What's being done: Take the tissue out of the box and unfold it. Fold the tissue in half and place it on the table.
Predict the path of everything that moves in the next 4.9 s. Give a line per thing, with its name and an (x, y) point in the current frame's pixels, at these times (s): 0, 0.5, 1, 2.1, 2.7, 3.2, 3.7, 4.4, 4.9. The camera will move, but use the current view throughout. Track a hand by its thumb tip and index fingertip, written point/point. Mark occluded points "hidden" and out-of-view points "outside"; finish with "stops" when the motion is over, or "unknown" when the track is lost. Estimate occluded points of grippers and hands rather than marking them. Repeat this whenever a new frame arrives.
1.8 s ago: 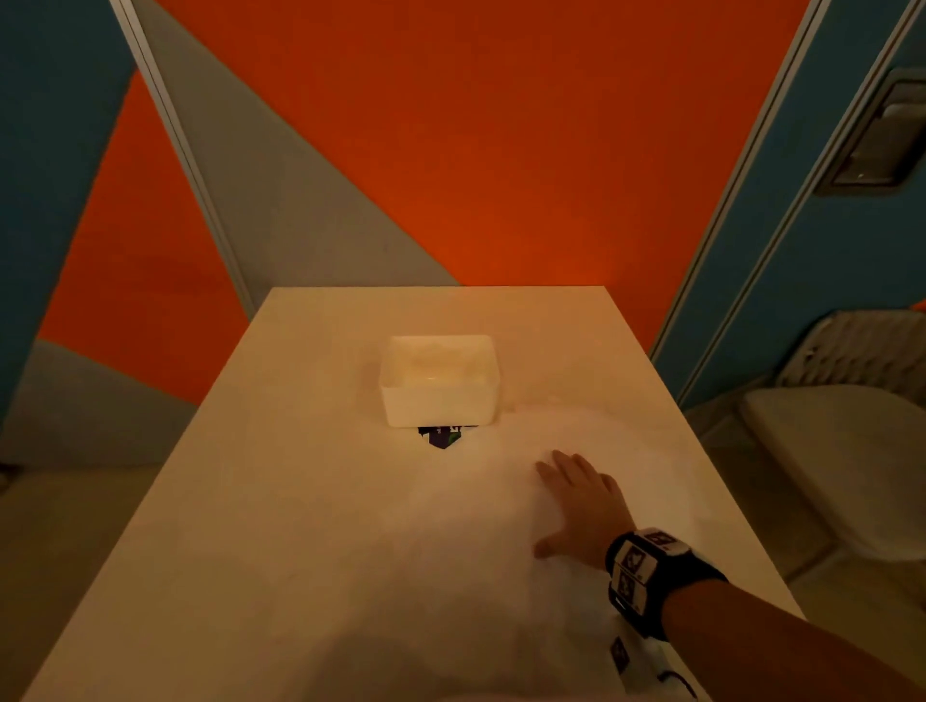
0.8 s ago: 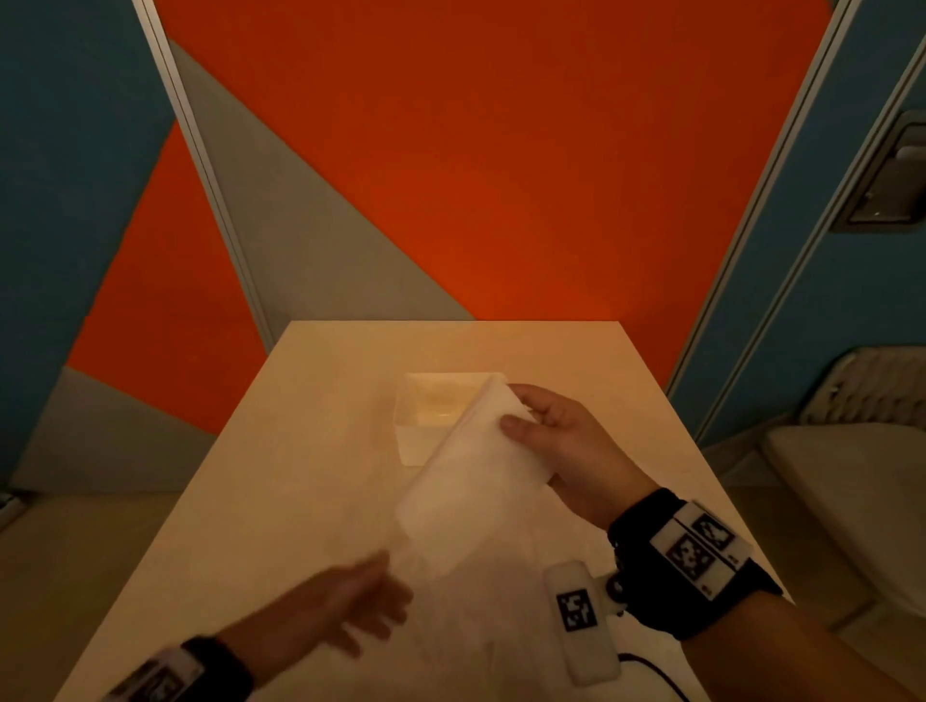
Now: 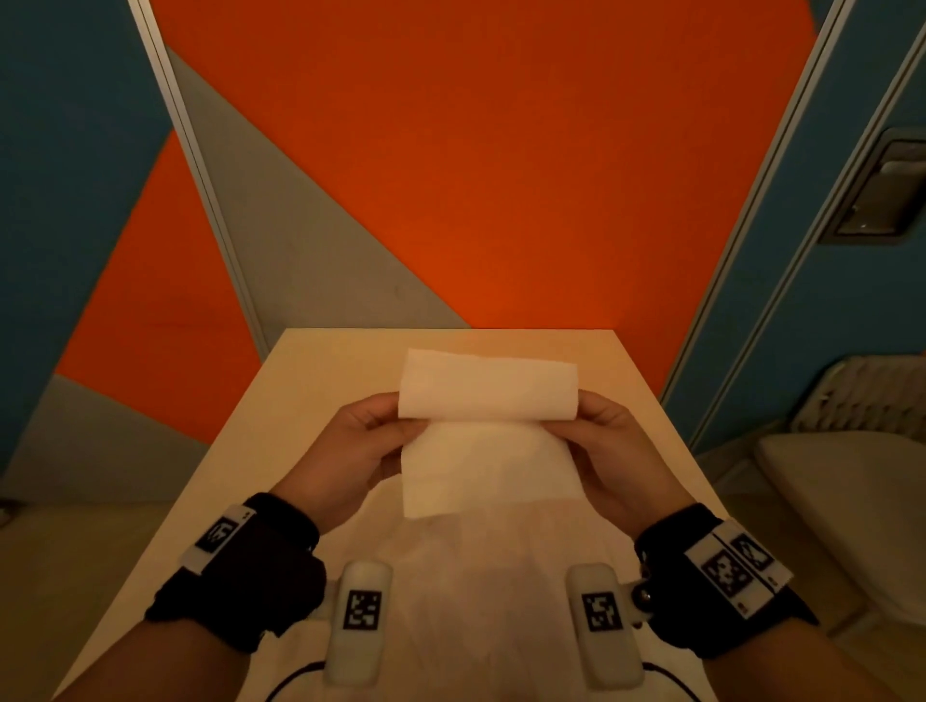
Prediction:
white tissue: (489, 431) (498, 445) (499, 472) (350, 538) (347, 488) (347, 488) (347, 488) hidden hidden
white tissue: hidden hidden hidden hidden (578, 542) (539, 457) (511, 467) (513, 446) (400, 491)
left hand: (424, 417)/(445, 400) (430, 434)/(442, 417) (478, 476)/(506, 463) (334, 573)/(337, 516) (347, 547)/(349, 504) (450, 481)/(444, 435) (475, 439)/(484, 434) (488, 459)/(499, 407) (394, 491)/(399, 459)
right hand: (540, 418)/(525, 395) (539, 417)/(548, 372) (502, 439)/(484, 366) (569, 629)/(575, 516) (594, 556)/(570, 524) (575, 430)/(569, 459) (547, 414)/(562, 406) (552, 416)/(552, 421) (549, 510)/(554, 474)

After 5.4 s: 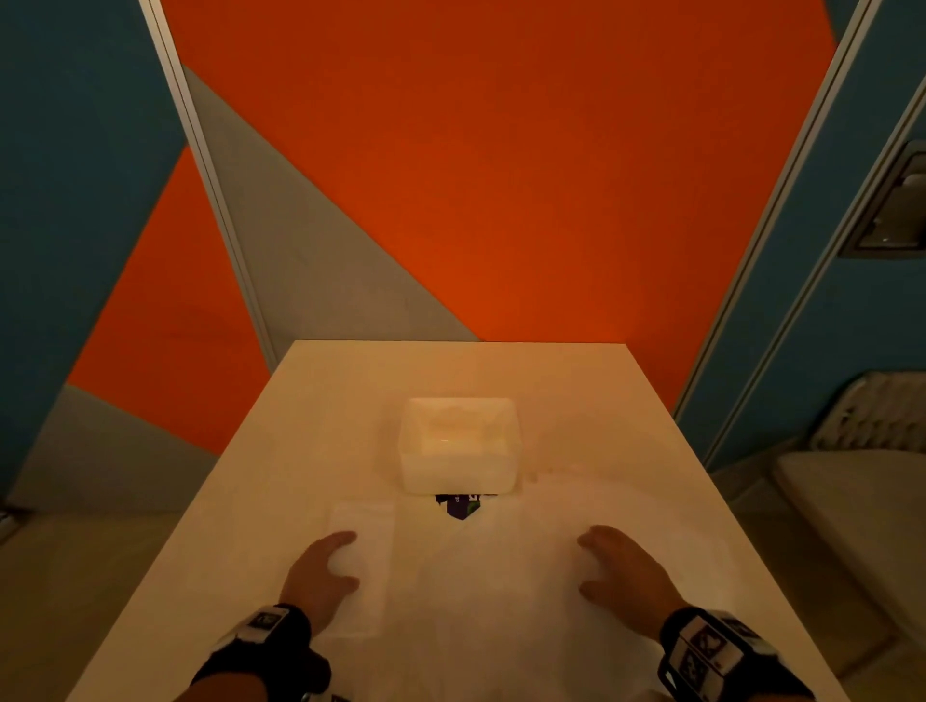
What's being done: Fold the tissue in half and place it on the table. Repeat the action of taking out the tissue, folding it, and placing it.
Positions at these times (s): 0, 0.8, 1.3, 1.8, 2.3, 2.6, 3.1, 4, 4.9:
white tissue: (362, 567) (367, 551) (365, 599) (365, 599) hidden hidden hidden hidden hidden
white tissue: hidden hidden hidden (573, 535) (521, 498) (529, 507) (508, 499) (492, 520) (363, 609)
left hand: (351, 584)/(355, 539) (357, 564)/(355, 520) (354, 613)/(355, 553) (369, 608)/(358, 543) (493, 488)/(481, 427) (483, 462)/(493, 457) (500, 464)/(502, 468) (484, 529)/(500, 488) (350, 617)/(356, 563)
right hand: (575, 575)/(573, 526) (577, 581)/(576, 526) (575, 580)/(574, 527) (595, 508)/(584, 509) (568, 442)/(554, 451) (578, 442)/(567, 450) (529, 531)/(528, 458) (524, 477)/(525, 461) (564, 607)/(568, 528)

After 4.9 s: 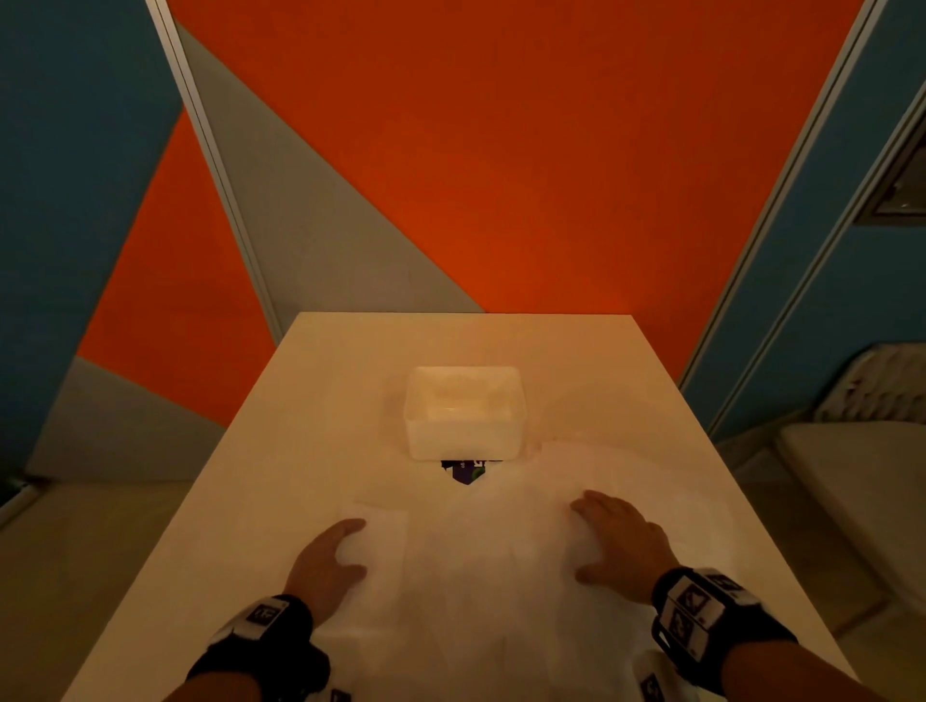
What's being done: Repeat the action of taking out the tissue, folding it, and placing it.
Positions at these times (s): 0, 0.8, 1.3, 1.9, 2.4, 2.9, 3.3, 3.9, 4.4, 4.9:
white tissue: hidden hidden (551, 517) (529, 454) (529, 441) (539, 469) (535, 522) (363, 564) (363, 565) (370, 557)
left hand: (360, 574)/(364, 525) (388, 582)/(390, 524) (400, 573)/(385, 515) (478, 428)/(498, 434) (459, 423)/(486, 411) (475, 441)/(501, 432) (517, 489)/(543, 481) (345, 566)/(361, 534) (337, 584)/(353, 539) (382, 574)/(382, 525)
right hand: (566, 565)/(571, 492) (569, 566)/(561, 520) (565, 511)/(579, 507) (569, 404)/(553, 390) (588, 436)/(565, 413) (576, 437)/(578, 401) (542, 452)/(532, 419) (573, 578)/(584, 495) (567, 620)/(574, 515) (598, 540)/(577, 515)

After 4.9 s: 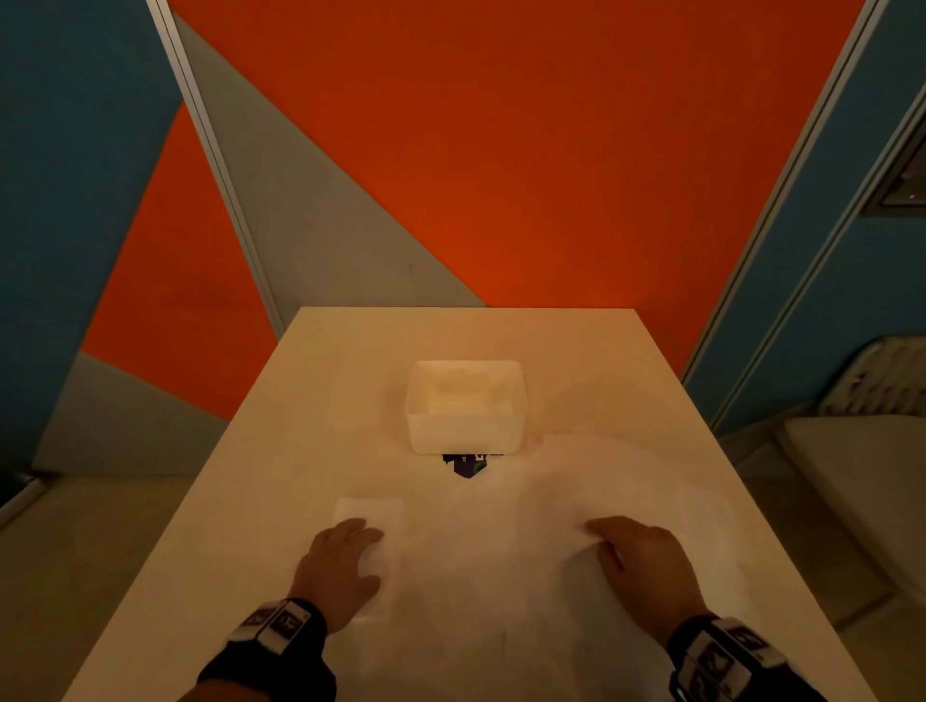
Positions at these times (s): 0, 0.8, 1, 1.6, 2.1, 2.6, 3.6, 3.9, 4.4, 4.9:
white tissue: (572, 557) (530, 478) (531, 478) (524, 455) (513, 486) (367, 559) (372, 545) (372, 545) hidden hidden
white tissue: hidden hidden hidden hidden hidden hidden (577, 512) (577, 492) (553, 468) (542, 455)
left hand: (383, 567)/(384, 518) (486, 464)/(490, 416) (487, 435)/(495, 432) (477, 417)/(487, 416) (506, 470)/(519, 430) (356, 558)/(362, 524) (390, 561)/(394, 510) (400, 555)/(400, 508) (495, 449)/(500, 414) (511, 421)/(517, 418)
right hand: (599, 533)/(578, 509) (569, 413)/(551, 424) (577, 414)/(559, 425) (571, 444)/(584, 457) (539, 422)/(536, 417) (585, 527)/(595, 471) (605, 486)/(593, 478) (605, 461)/(596, 475) (576, 402)/(562, 410) (523, 457)/(551, 370)

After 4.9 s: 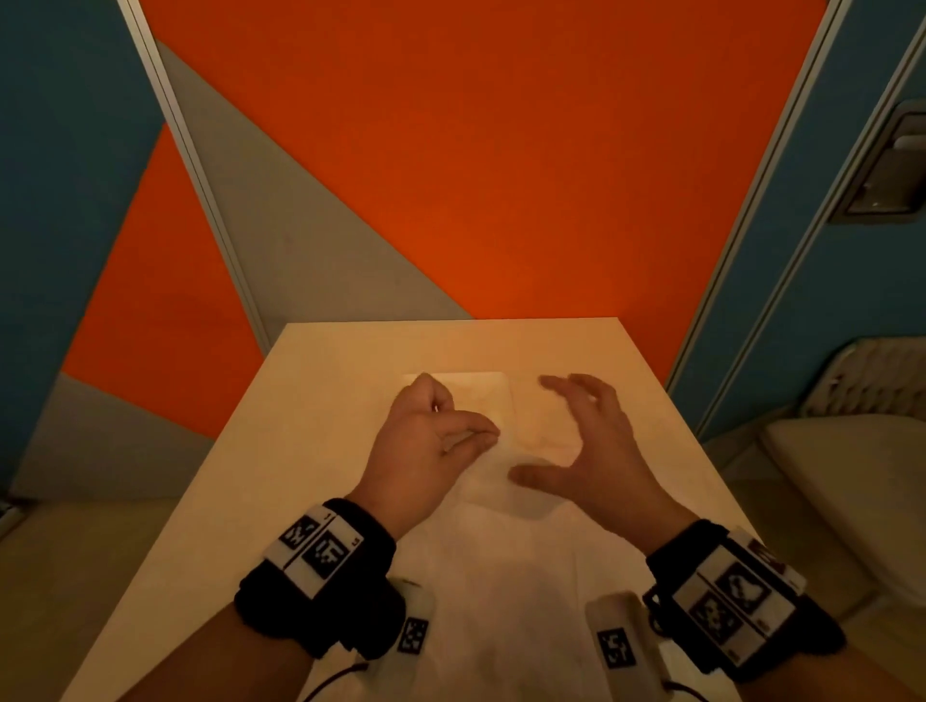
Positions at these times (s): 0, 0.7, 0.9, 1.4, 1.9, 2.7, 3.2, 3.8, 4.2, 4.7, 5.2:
white tissue: (509, 466) (504, 487) (470, 479) (354, 575) (352, 572) (356, 603) (356, 603) hidden hidden hidden hidden
white tissue: hidden hidden hidden hidden hidden (532, 527) (514, 521) (492, 431) (504, 474) (426, 498) (357, 575)
left hand: (494, 432)/(500, 430) (504, 474)/(521, 436) (465, 463)/(473, 425) (343, 583)/(351, 544) (338, 583)/(350, 539) (351, 573)/(361, 534) (408, 551)/(401, 531) (430, 428)/(446, 418) (496, 440)/(503, 451) (418, 499)/(429, 468) (350, 587)/(352, 545)
right hand: (507, 468)/(533, 381) (523, 420)/(523, 422) (524, 421)/(522, 430) (554, 519)/(560, 501) (554, 525)/(559, 501) (532, 532)/(566, 487) (523, 479)/(531, 463) (545, 422)/(530, 399) (534, 447)/(507, 438) (592, 466)/(592, 453) (606, 602)/(605, 506)

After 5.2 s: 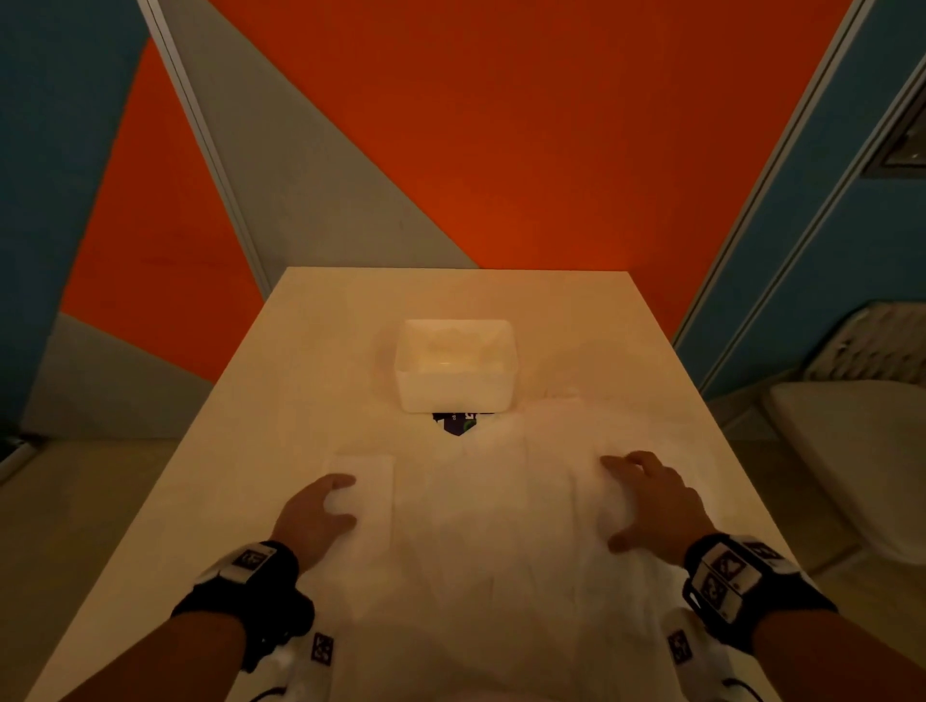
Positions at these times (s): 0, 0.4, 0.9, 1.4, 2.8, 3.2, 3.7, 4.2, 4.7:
white tissue: (637, 514) (637, 514) (631, 497) (582, 423) (513, 461) (513, 495) (395, 479) (357, 506) (358, 506)
left hand: (352, 520)/(353, 482) (354, 506)/(352, 467) (359, 502)/(359, 466) (374, 486)/(370, 453) (438, 409)/(470, 425) (481, 499)/(507, 471) (395, 476)/(404, 452) (349, 522)/(358, 492) (349, 517)/(355, 484)
right hand: (600, 542)/(605, 454) (599, 535)/(609, 467) (624, 484)/(628, 472) (589, 372)/(577, 371) (592, 399)/(558, 439) (535, 462)/(528, 426) (570, 456)/(577, 430) (569, 511)/(577, 437) (568, 507)/(576, 438)

